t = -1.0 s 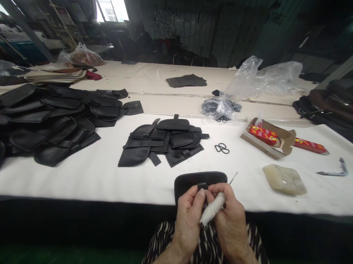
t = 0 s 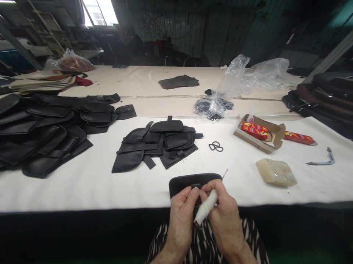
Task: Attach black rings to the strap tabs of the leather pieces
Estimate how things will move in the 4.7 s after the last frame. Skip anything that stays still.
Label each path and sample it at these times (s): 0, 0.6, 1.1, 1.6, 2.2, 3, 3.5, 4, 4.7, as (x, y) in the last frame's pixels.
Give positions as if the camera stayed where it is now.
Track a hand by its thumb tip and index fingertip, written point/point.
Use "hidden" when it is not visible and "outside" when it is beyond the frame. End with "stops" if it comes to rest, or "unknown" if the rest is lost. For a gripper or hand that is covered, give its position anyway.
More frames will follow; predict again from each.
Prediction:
white-handled awl: (207, 205) (204, 227) (207, 229) (216, 234) outside (326, 194) outside (263, 204) (252, 205)
black leather piece with strap tab: (195, 186) (198, 184) (198, 184) (200, 185) (200, 186) (204, 184) stops
left hand: (198, 187)/(200, 202) (199, 185)/(200, 195) (197, 185)/(200, 195) (199, 186)/(201, 194) (204, 185)/(204, 186) unknown
right hand: (202, 190)/(204, 196) (204, 205)/(200, 204) (203, 207)/(202, 211) (207, 210)/(210, 216) (313, 199)/(303, 209) (301, 175)/(302, 186) (305, 191)/(303, 199) (238, 187)/(236, 198) (226, 189)/(227, 199)

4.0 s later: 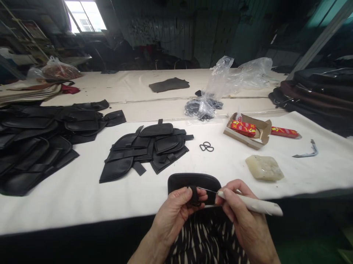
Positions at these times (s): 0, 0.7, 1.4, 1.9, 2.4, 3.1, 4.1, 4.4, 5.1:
white-handled awl: (248, 203) (238, 205) (260, 225) (238, 230) (219, 217) (216, 216) (211, 229) (207, 229) (222, 207)
black leather piece with strap tab: (194, 188) (193, 187) (192, 190) (191, 192) (190, 193) (192, 194) (191, 201) (189, 201) (182, 198)
left hand: (194, 188)/(202, 191) (193, 187)/(201, 193) (188, 184)/(195, 194) (191, 191)/(202, 195) (200, 199)/(205, 210) (197, 200)/(202, 212) (195, 208)/(203, 213) (193, 207)/(201, 218) (180, 200)/(191, 210)
right hand: (225, 188)/(224, 198) (213, 191)/(215, 201) (228, 207)/(233, 213) (217, 213)/(215, 205) (208, 202)/(201, 200) (207, 202)/(200, 199) (204, 215)/(197, 217) (203, 212)/(196, 219) (207, 194)/(211, 192)

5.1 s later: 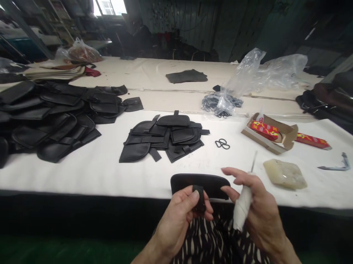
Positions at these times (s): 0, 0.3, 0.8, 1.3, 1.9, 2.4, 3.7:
white-handled awl: (244, 202) (231, 202) (232, 199) (228, 194) (226, 189) (229, 191) (226, 223)
black leather piece with strap tab: (200, 187) (198, 192) (200, 196) (200, 193) (199, 191) (201, 192) (207, 191)
left hand: (199, 188)/(209, 199) (194, 193)/(195, 192) (195, 195)/(196, 194) (193, 197)/(190, 202) (192, 194)/(188, 199) (194, 191)/(190, 195) (207, 198)/(197, 192)
right hand: (227, 187)/(233, 185) (217, 186)/(222, 188) (219, 184)/(221, 189) (218, 180)/(219, 184) (215, 176)/(217, 179) (218, 177)/(220, 180) (214, 201)/(219, 210)

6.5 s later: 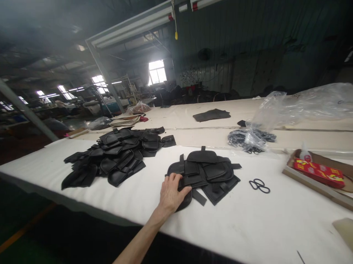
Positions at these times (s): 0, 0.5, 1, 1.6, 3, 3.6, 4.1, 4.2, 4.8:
white-handled awl: hidden hidden hidden (268, 196) (265, 204) (278, 222) (270, 231) (270, 232) (265, 252)
black leather piece with strap tab: (179, 186) (186, 197) (203, 207) (205, 214) (246, 245) (252, 251) (251, 252) (251, 252) (246, 247)
black D-ring: (264, 189) (264, 189) (264, 189) (264, 189) hidden (262, 203) (259, 207) (256, 204) (250, 222)
left hand: (188, 185)/(184, 179) (182, 195)/(186, 186) (206, 203)/(213, 201) (209, 199)/(206, 202) (247, 221)/(250, 228) (247, 215)/(252, 227) (249, 216)/(253, 229) (249, 217)/(252, 229) (250, 221)/(249, 210)

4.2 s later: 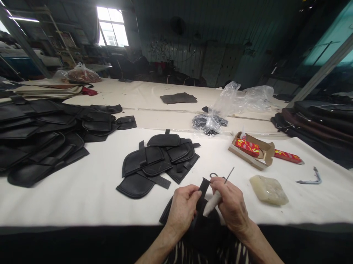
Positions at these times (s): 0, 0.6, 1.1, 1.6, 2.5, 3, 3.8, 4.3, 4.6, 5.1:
white-handled awl: (214, 200) (209, 218) (213, 208) (202, 248) (207, 241) (205, 242) (202, 239) (199, 254) outside outside
black leather piece with strap tab: (197, 224) (194, 221) (196, 219) (194, 200) (194, 209) stops
black D-ring: (207, 180) (201, 196) hidden hidden hidden hidden hidden hidden hidden hidden
left hand: (200, 192)/(202, 201) (200, 195)/(201, 186) (199, 195)/(200, 190) (188, 192)/(197, 208) (196, 211)/(201, 214) (196, 220)/(192, 214) (199, 215)/(203, 222) (199, 213)/(199, 223) (195, 211)/(194, 217) (197, 211)/(200, 217)
right hand: (219, 189)/(210, 192) (210, 200)/(204, 204) (206, 194)/(213, 198) (203, 217)/(197, 232) (201, 220)/(204, 228) (201, 222)/(204, 232) (201, 220)/(207, 235) (202, 229)/(203, 238) (204, 235)/(199, 235) (199, 235)/(196, 226)

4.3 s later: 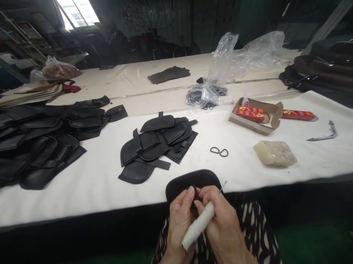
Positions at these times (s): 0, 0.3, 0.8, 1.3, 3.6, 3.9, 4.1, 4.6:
white-handled awl: (200, 224) (199, 234) (199, 237) (204, 227) (324, 171) (344, 180) outside (257, 194)
black leather piece with strap tab: (194, 186) (195, 186) (195, 185) (195, 185) hidden (197, 178) (200, 180) (200, 182)
left hand: (197, 188)/(198, 197) (194, 187)/(194, 192) (196, 186)/(200, 191) (195, 186)/(199, 189) unknown
right hand: (201, 202)/(203, 210) (204, 207)/(199, 208) (198, 208)/(194, 201) (211, 201)/(213, 217) (300, 157)/(294, 162) (311, 161)/(306, 166) (311, 175)/(304, 177) (236, 185)/(230, 188)

